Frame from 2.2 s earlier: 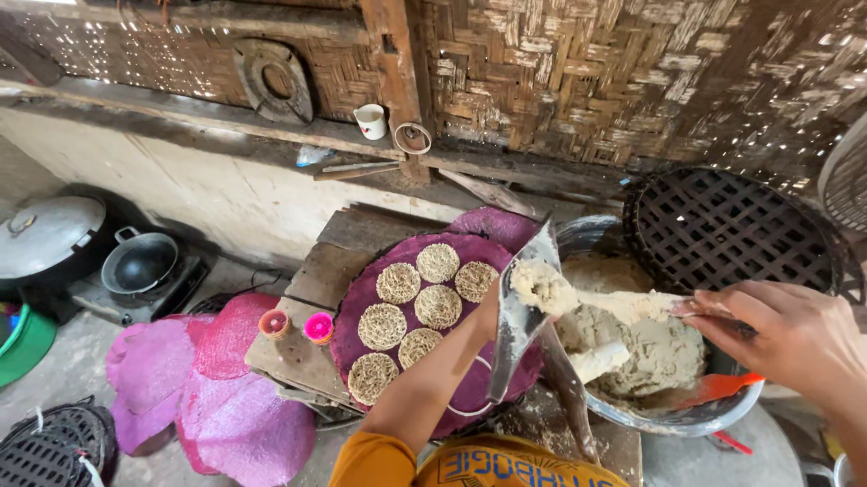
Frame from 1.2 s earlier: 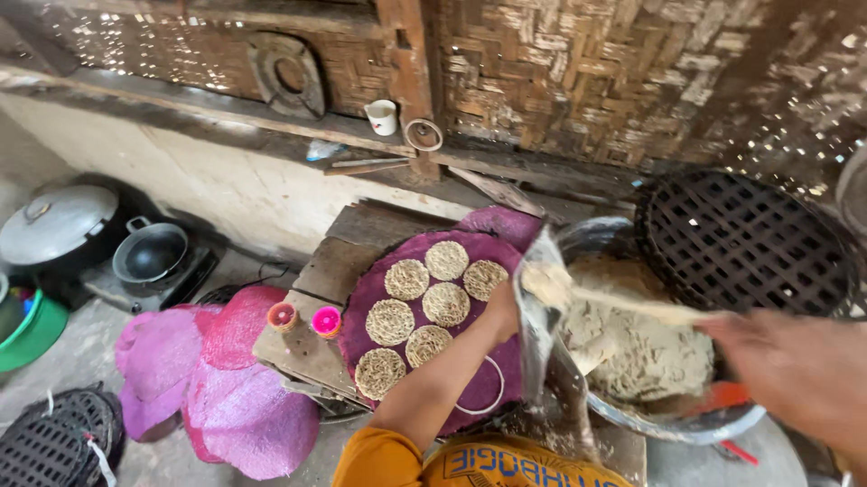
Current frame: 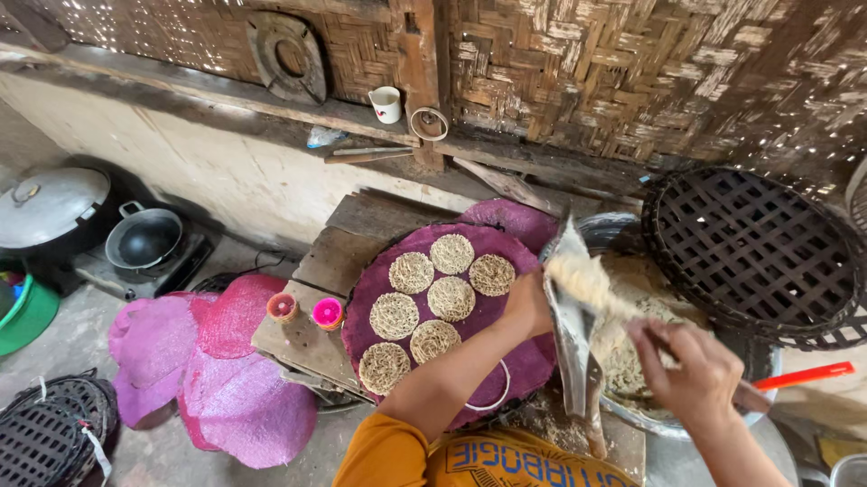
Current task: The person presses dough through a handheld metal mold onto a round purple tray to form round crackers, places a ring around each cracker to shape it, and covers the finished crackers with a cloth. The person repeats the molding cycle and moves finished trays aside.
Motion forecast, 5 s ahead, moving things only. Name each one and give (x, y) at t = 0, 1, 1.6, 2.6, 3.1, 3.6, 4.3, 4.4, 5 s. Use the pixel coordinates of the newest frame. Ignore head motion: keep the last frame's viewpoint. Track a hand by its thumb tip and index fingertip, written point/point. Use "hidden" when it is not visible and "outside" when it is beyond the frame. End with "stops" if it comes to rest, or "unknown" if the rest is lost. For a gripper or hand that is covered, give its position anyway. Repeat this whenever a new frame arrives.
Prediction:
metal dough press mold with handles: (570, 314) (482, 327) (497, 328) (483, 324) (614, 297) (651, 349) (669, 387) (678, 356) (599, 380)
wooden press plunger: (593, 399) (588, 326) (579, 307) (520, 314) (637, 317) (689, 319) (703, 337) (699, 328) (675, 347)
left hand: (571, 305)/(554, 279) (496, 355)/(501, 313) (514, 343)/(515, 314) (506, 342)/(500, 309) (655, 289)/(601, 198) (699, 275)/(640, 217) (560, 195)/(534, 177) (518, 189)/(508, 176) (500, 302)/(544, 173)
right hand: (637, 331)/(650, 328) (628, 322)/(594, 332) (612, 314)/(571, 296) (584, 385)/(568, 307) (641, 399)/(636, 349) (690, 404)/(673, 358) (692, 377)/(680, 377) (693, 381)/(690, 366) (670, 386)/(628, 406)

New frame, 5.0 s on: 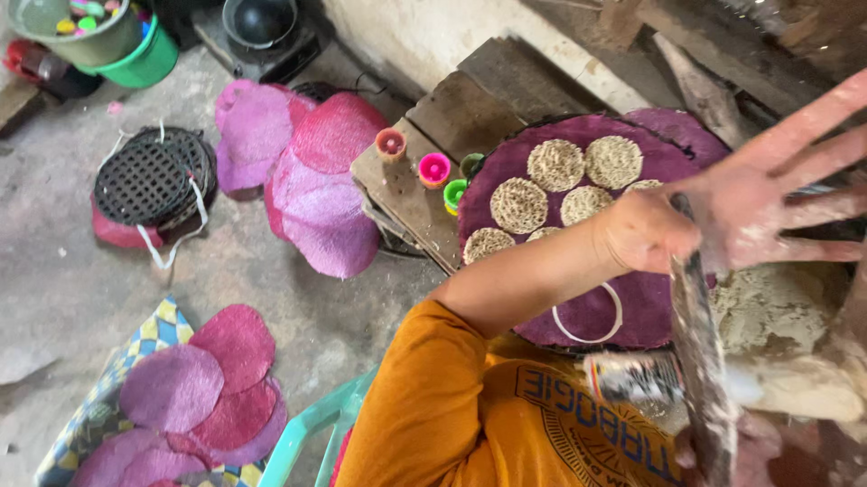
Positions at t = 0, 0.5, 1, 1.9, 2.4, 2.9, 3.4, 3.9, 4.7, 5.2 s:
metal dough press mold with handles: (698, 363) (673, 350) (731, 394) (623, 324) (645, 299) (610, 319) (660, 317) (606, 334) (512, 365) (512, 372)
wooden press plunger: (826, 379) (815, 326) (828, 422) (702, 318) (710, 298) (660, 322) (728, 318) (487, 259) (461, 267) (463, 263)
left hand: (678, 254)/(840, 104) (676, 244)/(739, 129) (755, 319)/(852, 181) (582, 157)/(624, 159) (606, 129)/(637, 140) (564, 143)/(592, 166) (574, 156)/(651, 175) (503, 240)/(522, 220) (460, 237)/(491, 196) (468, 239)/(493, 194)
right hand: (755, 394)/(688, 385) (801, 432)/(701, 386) (831, 454)/(704, 402) (746, 390)/(696, 367) (734, 370)/(706, 371) (689, 396)/(681, 344) (750, 415)/(718, 371) (580, 345)/(611, 276) (605, 312)/(613, 309) (603, 311)/(615, 312)

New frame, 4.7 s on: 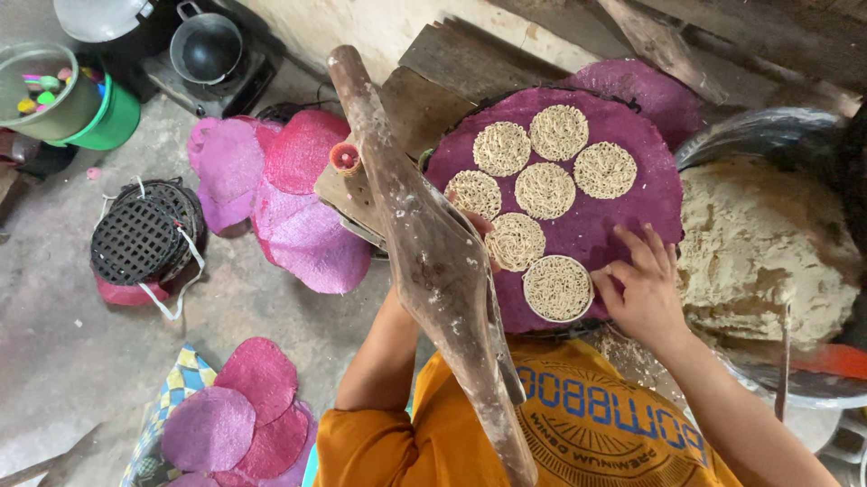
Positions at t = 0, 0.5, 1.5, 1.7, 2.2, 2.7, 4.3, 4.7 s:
metal dough press mold with handles: (504, 354) (506, 361) (511, 195) (643, 182) (646, 225) (608, 216) outside outside
wooden press plunger: (436, 268) (437, 264) (577, 211) (721, 169) (702, 212) (643, 196) outside outside
white shaping ring: (558, 288) (561, 289) (584, 246) (590, 236) (590, 236) (590, 236) (590, 236) (585, 231)
left hand: (428, 239)/(451, 190) (436, 239)/(454, 188) (568, 232)/(552, 163) (641, 211)/(664, 142) (562, 53)/(638, 37) (519, 40)/(582, 23) (617, 229)/(617, 148) (588, 271)/(611, 185)
right hand: (596, 278)/(604, 273) (593, 278)/(606, 276) (691, 252)/(634, 230) (769, 257)/(683, 236) (751, 246)/(706, 270) (687, 227)/(668, 271) outside outside

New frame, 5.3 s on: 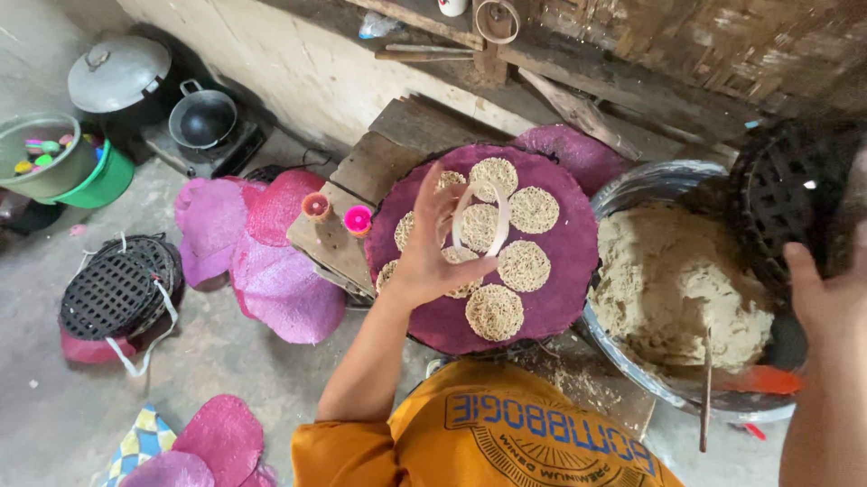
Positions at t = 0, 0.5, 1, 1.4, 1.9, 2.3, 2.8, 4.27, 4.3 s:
white shaping ring: (480, 219) (561, 349) (560, 362) stops
bright green plastic cup: (375, 235) (375, 235) (375, 235) (375, 235) (393, 237) (373, 248) (406, 272) (430, 314) (430, 314)
left hand: (505, 272)/(453, 171) (529, 387)/(516, 310) (360, 262)/(346, 248) (371, 251)/(360, 250) (423, 229)/(401, 242) (408, 246)/(390, 243) (463, 303)/(473, 249) (476, 289)/(485, 250) (479, 289)/(489, 250)
right hand: (776, 247)/(822, 225) (583, 339)/(576, 320) (579, 356)/(592, 349) (573, 362)/(609, 349) (577, 407)/(605, 401) (626, 419)/(644, 425) (452, 309)/(455, 257) (485, 318)/(497, 249) (499, 318)/(512, 250)

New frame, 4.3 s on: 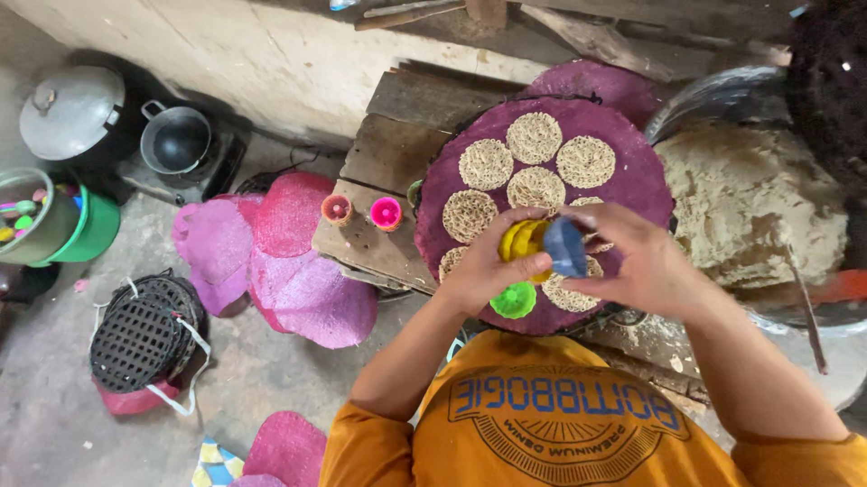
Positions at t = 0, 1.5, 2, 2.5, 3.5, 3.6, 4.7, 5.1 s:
round purple tray of crackers: (545, 210) (545, 210) (545, 210) (545, 210) (539, 220) (538, 216) (376, 12) (380, 42)
blue plastic cup: (566, 248) (645, 237) stops
yellow plastic cup: (512, 243) (476, 149) (452, 162) (468, 161) (361, 87) stops
yellow plastic cup: (528, 245) (581, 93) (574, 114) (369, 50) stops
left hand: (540, 258)/(535, 214) (472, 133)/(473, 121) (432, 142)/(431, 141) (456, 143)/(452, 139) (428, 245)/(421, 226) (422, 244)/(417, 225) (287, 137)/(256, 124) (373, 109)/(373, 95)
right hand: (570, 284)/(570, 209) (562, 121)/(576, 79) (555, 126)/(593, 46) (612, 135)/(643, 84) (639, 268)/(648, 245) (642, 265)/(651, 240) (452, 38)/(461, 11) (450, 80)/(457, 46)

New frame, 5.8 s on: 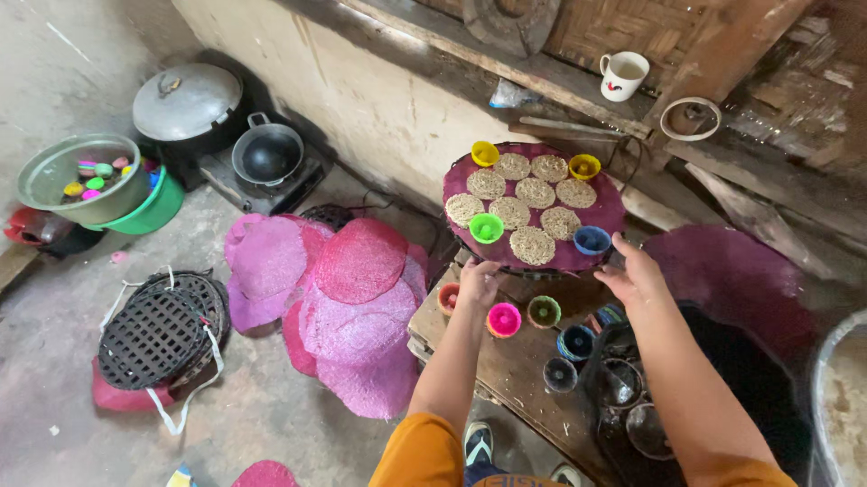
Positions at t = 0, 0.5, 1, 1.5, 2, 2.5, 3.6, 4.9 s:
round purple tray of crackers: (534, 207) (536, 223) stops
left hand: (502, 252)/(495, 233) (506, 266)/(499, 244) (502, 266)/(491, 256) (513, 275)/(509, 278) (504, 286)/(499, 287) (529, 304)/(522, 303) (504, 302)/(496, 294) outside
right hand: (609, 220)/(609, 225) (707, 260)/(693, 255) (715, 311)/(699, 303) (729, 337)/(711, 325) (739, 347)/(720, 335) (752, 359)/(733, 346) outside outside

